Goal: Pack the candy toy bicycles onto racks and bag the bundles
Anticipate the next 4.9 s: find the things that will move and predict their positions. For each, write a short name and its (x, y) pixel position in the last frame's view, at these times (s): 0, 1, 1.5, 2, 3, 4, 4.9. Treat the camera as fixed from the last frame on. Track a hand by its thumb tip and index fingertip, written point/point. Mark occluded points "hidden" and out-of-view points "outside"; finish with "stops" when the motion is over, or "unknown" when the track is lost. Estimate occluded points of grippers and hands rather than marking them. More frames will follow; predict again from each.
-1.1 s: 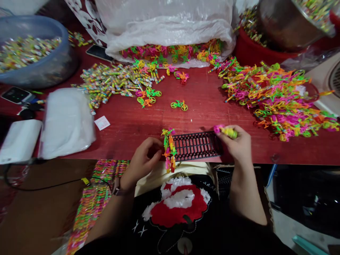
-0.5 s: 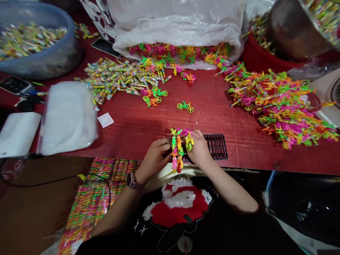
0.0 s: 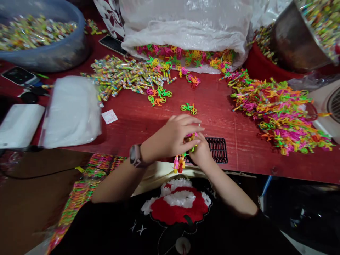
black plastic rack: (205, 150) (203, 149) (205, 151) (195, 152) (195, 150) (194, 151) (194, 153)
lime and pink candy toy bicycle: (191, 142) (185, 142) (184, 143) (179, 146) (177, 145) (177, 146) (176, 147)
bunch of neon candy toy bicycles: (288, 137) (288, 137) (288, 137) (291, 132) (273, 134) (254, 139) (233, 133)
left hand: (195, 139)/(200, 133) (185, 130)/(191, 129) (180, 135)/(186, 132) (173, 156)/(173, 142) (174, 149)/(172, 147) stops
right hand: (190, 145)/(184, 141) (187, 144)/(181, 140) (185, 144)/(179, 141) (277, 139)/(291, 136) (286, 138)/(289, 135) (275, 155)/(274, 149) (266, 152)/(260, 150)

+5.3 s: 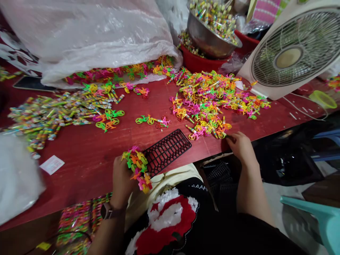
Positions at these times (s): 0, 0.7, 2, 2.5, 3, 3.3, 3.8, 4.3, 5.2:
black plastic rack: (162, 154) (163, 153) (160, 149) stops
orange and pink candy toy bicycle: hidden (205, 135) (161, 175) (157, 174) (154, 173) (153, 174) (155, 172) (155, 171) (149, 172)
left hand: (140, 163)/(138, 163) (139, 163)/(138, 163) (153, 169)/(160, 164) (151, 167)/(154, 172) (147, 166)/(153, 170) (146, 169)/(151, 170) (145, 166)/(153, 166) (149, 165)/(152, 167) (146, 169)/(149, 165)
right hand: (227, 137)/(225, 135) (207, 138)/(207, 136) (157, 173)/(148, 174) (155, 172)/(146, 171) (153, 171)/(147, 172) (154, 170)/(146, 170) (156, 171)/(149, 171) (155, 171)/(150, 171) (154, 169)/(149, 172)

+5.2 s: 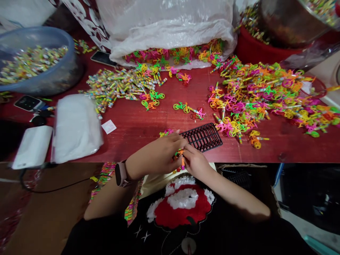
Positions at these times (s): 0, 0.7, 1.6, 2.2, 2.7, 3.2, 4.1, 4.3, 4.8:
black plastic rack: (197, 140) (196, 140) (191, 145) (194, 142) (194, 143) (189, 143) (187, 148) (184, 146) (189, 142)
orange and pink candy toy bicycle: (182, 159) (180, 160) (173, 163) (173, 162) (173, 163) (174, 164) (173, 163) (172, 162) hidden
green and yellow candy toy bicycle: hidden hidden (186, 138) (171, 141) (171, 141) (171, 143) (170, 142) (170, 143) hidden
pink, red and green candy toy bicycle: (198, 113) (198, 113) (198, 113) (198, 113) (198, 113) (198, 113) (186, 121) (192, 132) (184, 152)
left hand: (183, 156)/(186, 153) (186, 154)/(184, 156) (165, 136)/(167, 132) (172, 136)/(175, 129) (173, 130)/(169, 125) (175, 132)/(174, 135) (161, 133)/(166, 126) (164, 148)/(167, 141) (172, 155)/(175, 151)
right hand: (184, 157)/(179, 159) (181, 157)/(178, 159) (179, 143)/(177, 141) (178, 141)/(170, 142) (177, 141)/(169, 138) (180, 135)/(173, 132) (192, 119)/(188, 119) (187, 139)/(185, 136) (178, 156)/(178, 154)

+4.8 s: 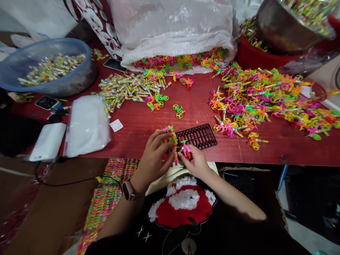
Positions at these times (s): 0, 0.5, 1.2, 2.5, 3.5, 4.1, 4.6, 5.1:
pink, red and green candy toy bicycle: (186, 150) (183, 149) (184, 154) (181, 155) (180, 160) (178, 160) stops
yellow and magenta candy toy bicycle: hidden hidden hidden (227, 129) (222, 126) (181, 137) stops
left hand: (175, 150)/(178, 146) (176, 149)/(178, 146) (181, 148)/(180, 147) (174, 148)/(173, 141) (172, 152)/(178, 148) (165, 141)/(169, 131) stops
right hand: (181, 154)/(181, 151) (181, 154)/(181, 152) (183, 155)/(180, 157) (236, 132)/(237, 127) (224, 135)/(222, 138) (175, 141)/(173, 141) (180, 140)/(173, 139) (182, 142)/(174, 140)

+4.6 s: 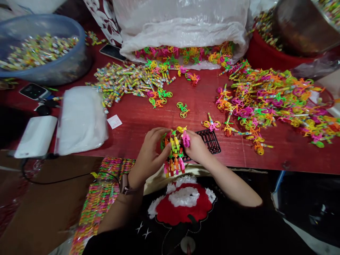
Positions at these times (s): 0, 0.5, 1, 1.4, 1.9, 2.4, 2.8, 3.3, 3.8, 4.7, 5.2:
yellow and magenta candy toy bicycle: (184, 137) (182, 139) (182, 141) (178, 140) hidden hidden hidden hidden hidden hidden hidden
pink candy toy bicycle with yellow wheels: (211, 124) (211, 124) (211, 124) (212, 125) (193, 150) (189, 154) (189, 155) (189, 160) (186, 160) (188, 159) (184, 159)
orange and red candy toy bicycle: (229, 130) (229, 130) (229, 130) (229, 130) (229, 130) (229, 130) (229, 130) (229, 130) (229, 130) (229, 124) (187, 136)
left hand: (171, 143)/(172, 132) (171, 144)/(172, 134) (170, 145)/(172, 136) (168, 143)/(168, 135) (182, 150)/(187, 139) (185, 150)/(186, 143) (187, 150)/(188, 139) (188, 149)/(187, 149) (188, 149)/(186, 142) (179, 145)/(181, 134) (179, 141)/(178, 131)
right hand: (183, 141)/(176, 140) (186, 144)/(177, 140) (191, 137)/(181, 135) (215, 120)/(212, 120) (188, 155)/(185, 153) (188, 157)/(182, 150) (186, 157)/(181, 154) (188, 153)/(185, 155) (187, 156)/(182, 154) (222, 129)/(220, 127) (187, 140)/(179, 137)

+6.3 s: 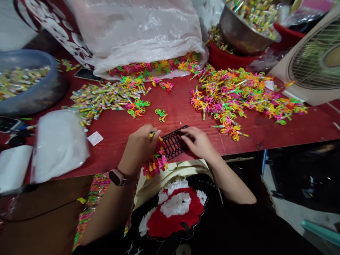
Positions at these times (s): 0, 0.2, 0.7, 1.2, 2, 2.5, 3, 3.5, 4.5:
yellow and orange candy toy bicycle: (234, 133) (233, 130) (228, 133) (175, 152) (167, 150) (165, 151) (164, 154) (167, 157) (165, 152)
pink and lime-wheeled candy toy bicycle: hidden hidden hidden (222, 121) (222, 121) (222, 121) (222, 121) (227, 127) (174, 131)
left hand: (160, 132)/(156, 136) (160, 132)/(154, 138) (149, 131)/(148, 130) (163, 147)/(166, 142) (172, 154)/(167, 144) (171, 152)/(168, 144) (173, 157)/(166, 147) (169, 149)/(168, 149) (160, 139)/(160, 127)
right hand: (185, 136)/(181, 132) (230, 129)/(228, 125) (228, 141)/(227, 138) (171, 157)/(171, 158) (174, 162)/(167, 162) (170, 155)/(166, 158) (174, 153)/(167, 154) (229, 133)/(230, 133) (171, 136)/(168, 137)

